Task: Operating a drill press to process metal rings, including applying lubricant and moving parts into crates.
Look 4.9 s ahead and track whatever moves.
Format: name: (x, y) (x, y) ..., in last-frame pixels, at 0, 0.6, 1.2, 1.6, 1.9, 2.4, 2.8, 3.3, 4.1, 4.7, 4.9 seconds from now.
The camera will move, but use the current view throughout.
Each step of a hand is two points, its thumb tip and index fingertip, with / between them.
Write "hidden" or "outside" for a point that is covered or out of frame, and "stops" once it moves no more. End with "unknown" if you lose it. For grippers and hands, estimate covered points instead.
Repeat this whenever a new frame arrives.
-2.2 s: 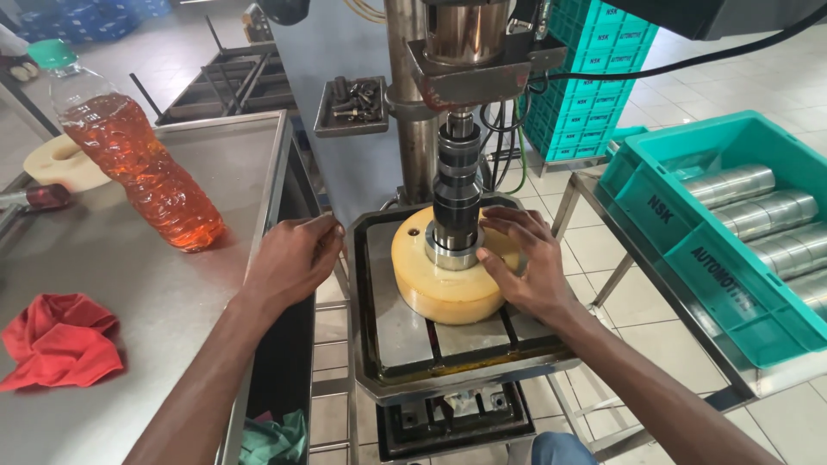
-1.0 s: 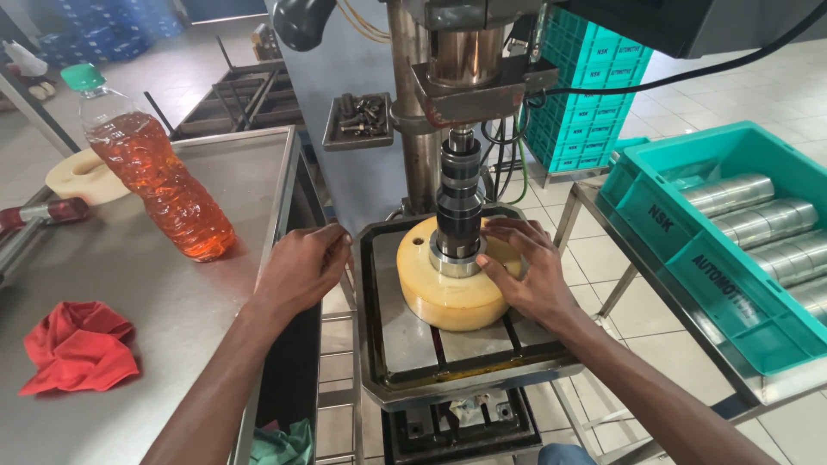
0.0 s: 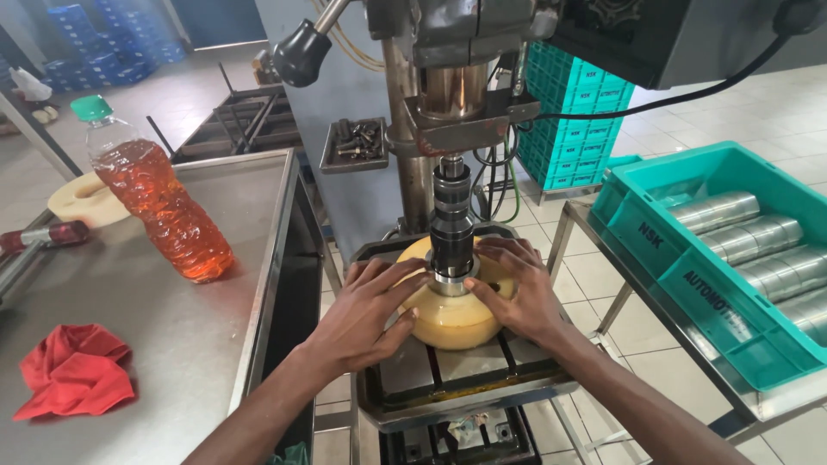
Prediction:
shiny steel ring: hidden hidden hidden outside outside outside outside (400, 388) (408, 357) (400, 361) (400, 361)
left hand: (408, 318)/(426, 275) (411, 319)/(432, 275) (379, 416)/(386, 372) outside outside outside outside (425, 404)/(393, 384) (426, 384)/(396, 361) (398, 273)/(390, 265) (394, 281)/(391, 264)

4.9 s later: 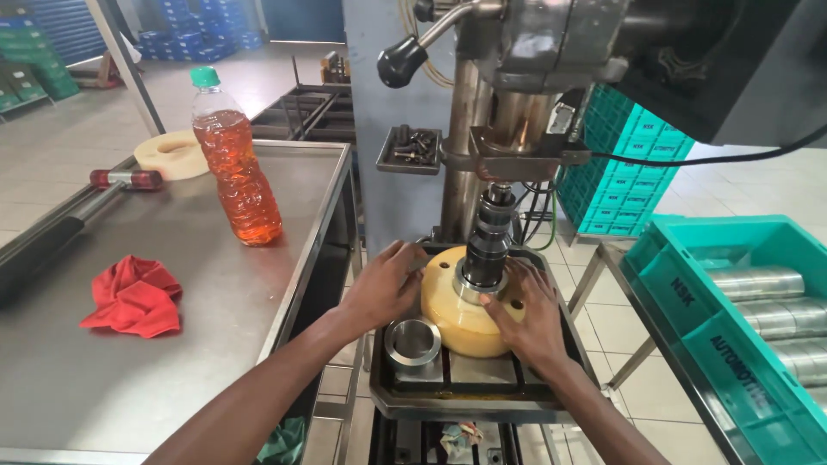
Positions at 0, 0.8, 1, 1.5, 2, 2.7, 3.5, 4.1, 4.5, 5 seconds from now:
left hand: (419, 273)/(420, 258) (420, 297)/(445, 252) (421, 296)/(447, 255) (416, 291)/(447, 258) (418, 291)/(450, 258) (413, 292)/(450, 262) (413, 292)/(451, 262) (413, 291)/(450, 260) (417, 293)/(453, 262) (418, 296)/(456, 264)
right hand: (484, 298)/(507, 257) (494, 294)/(508, 261) (505, 291)/(505, 265) (513, 283)/(506, 264) stops

